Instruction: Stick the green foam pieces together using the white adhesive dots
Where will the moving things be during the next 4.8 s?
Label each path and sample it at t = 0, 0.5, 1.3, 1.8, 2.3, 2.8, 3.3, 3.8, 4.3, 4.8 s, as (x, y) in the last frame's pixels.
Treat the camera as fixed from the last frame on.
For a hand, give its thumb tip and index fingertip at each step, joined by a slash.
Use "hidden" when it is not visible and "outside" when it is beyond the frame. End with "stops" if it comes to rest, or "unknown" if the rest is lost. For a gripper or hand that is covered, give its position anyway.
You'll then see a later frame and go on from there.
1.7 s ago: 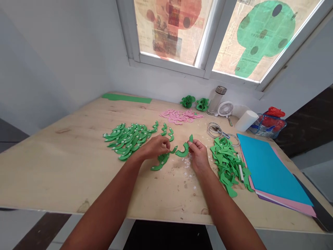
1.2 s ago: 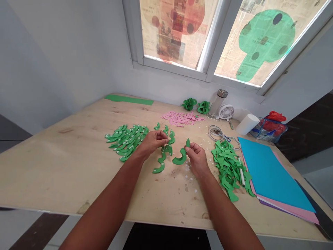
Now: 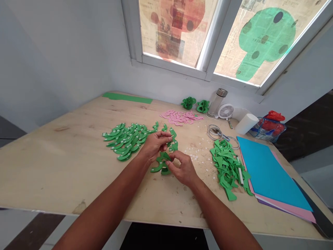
curved green foam piece: (166, 165) (165, 165) (164, 170) (168, 167) (181, 153) stops
curved green foam piece with white dots: (173, 141) (175, 141) (167, 136) (169, 137) (172, 138) (178, 145) (182, 151) stops
left hand: (174, 139)/(171, 137) (177, 141)/(173, 139) (166, 132)/(163, 130) (167, 132)/(164, 129) (172, 137)/(171, 134) (177, 143)/(176, 141) (182, 149)/(180, 149) (183, 150)/(181, 150) (183, 150)/(181, 150) (183, 150)/(181, 147)
right hand: (168, 163)/(167, 164) (167, 164)/(166, 164) (165, 167)/(164, 169) (168, 161)/(168, 160) (183, 147)/(184, 148) (186, 145)/(186, 147) (185, 146)/(185, 147) stops

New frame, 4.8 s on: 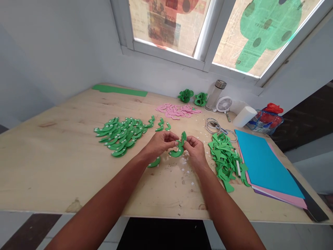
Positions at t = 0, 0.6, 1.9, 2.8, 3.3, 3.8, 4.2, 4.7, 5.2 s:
left hand: (181, 145)/(179, 141) (181, 145)/(179, 144) (178, 140)/(178, 139) (179, 141)/(179, 140) (180, 140)/(179, 140) (180, 140)/(179, 140) (179, 137)/(179, 139) (180, 140)/(179, 141) (179, 142)/(180, 140)

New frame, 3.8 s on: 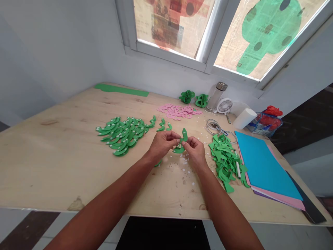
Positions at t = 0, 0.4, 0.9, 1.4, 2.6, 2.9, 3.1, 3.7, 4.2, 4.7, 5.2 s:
curved green foam piece: (183, 143) (184, 144) (184, 144) (184, 146) (183, 145) (182, 145) (182, 145) (183, 149) (183, 150) (182, 146) (182, 146)
curved green foam piece with white dots: (182, 143) (183, 144) (183, 144) (183, 146) (182, 145) (181, 145) (181, 145) (182, 150) (182, 150) (181, 148) (180, 147)
left hand: (182, 140)/(181, 140) (181, 137)/(181, 140) (182, 140)/(181, 142) (182, 143)/(181, 141) (182, 142)/(181, 144) (182, 141)/(179, 145) (181, 141)/(178, 144) (183, 145)/(180, 148) (184, 146)/(180, 148) (182, 142)/(179, 146) (181, 142)/(179, 145)

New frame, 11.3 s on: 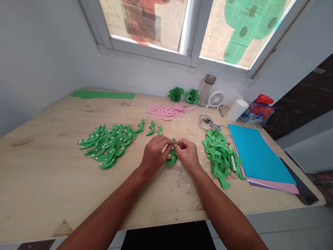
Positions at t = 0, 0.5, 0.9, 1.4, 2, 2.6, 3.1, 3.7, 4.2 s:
left hand: (172, 145)/(174, 146) (173, 145)/(174, 145) (173, 145)/(174, 145) (171, 145)/(172, 145) (170, 142)/(170, 141) (174, 147)/(176, 147) (174, 149)/(174, 147) stops
right hand: (174, 146)/(173, 147) (174, 146)/(173, 148) (174, 147)/(172, 148) (173, 147)/(172, 149) (174, 145)/(173, 147) (178, 142)/(178, 143) stops

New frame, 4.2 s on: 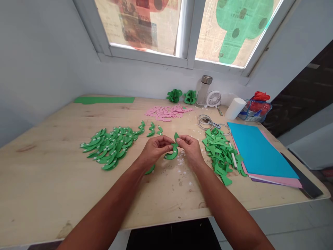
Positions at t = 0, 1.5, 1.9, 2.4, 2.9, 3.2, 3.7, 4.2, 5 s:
curved green foam piece: (175, 148) (169, 142) (170, 142) (170, 140) (170, 140) (170, 139) stops
curved green foam piece with white dots: (174, 149) (168, 143) (169, 142) (169, 141) (169, 141) (169, 140) stops
left hand: (175, 148)/(174, 144) (169, 141)/(168, 136) (169, 140)/(168, 136) (171, 142)/(169, 140) (173, 143)/(168, 147) (172, 142)/(168, 145) stops
right hand: (177, 140)/(176, 139) (169, 146)/(172, 144) (169, 147)/(172, 145) (171, 146)/(173, 144) (171, 147)/(174, 144) (173, 144)/(175, 142) stops

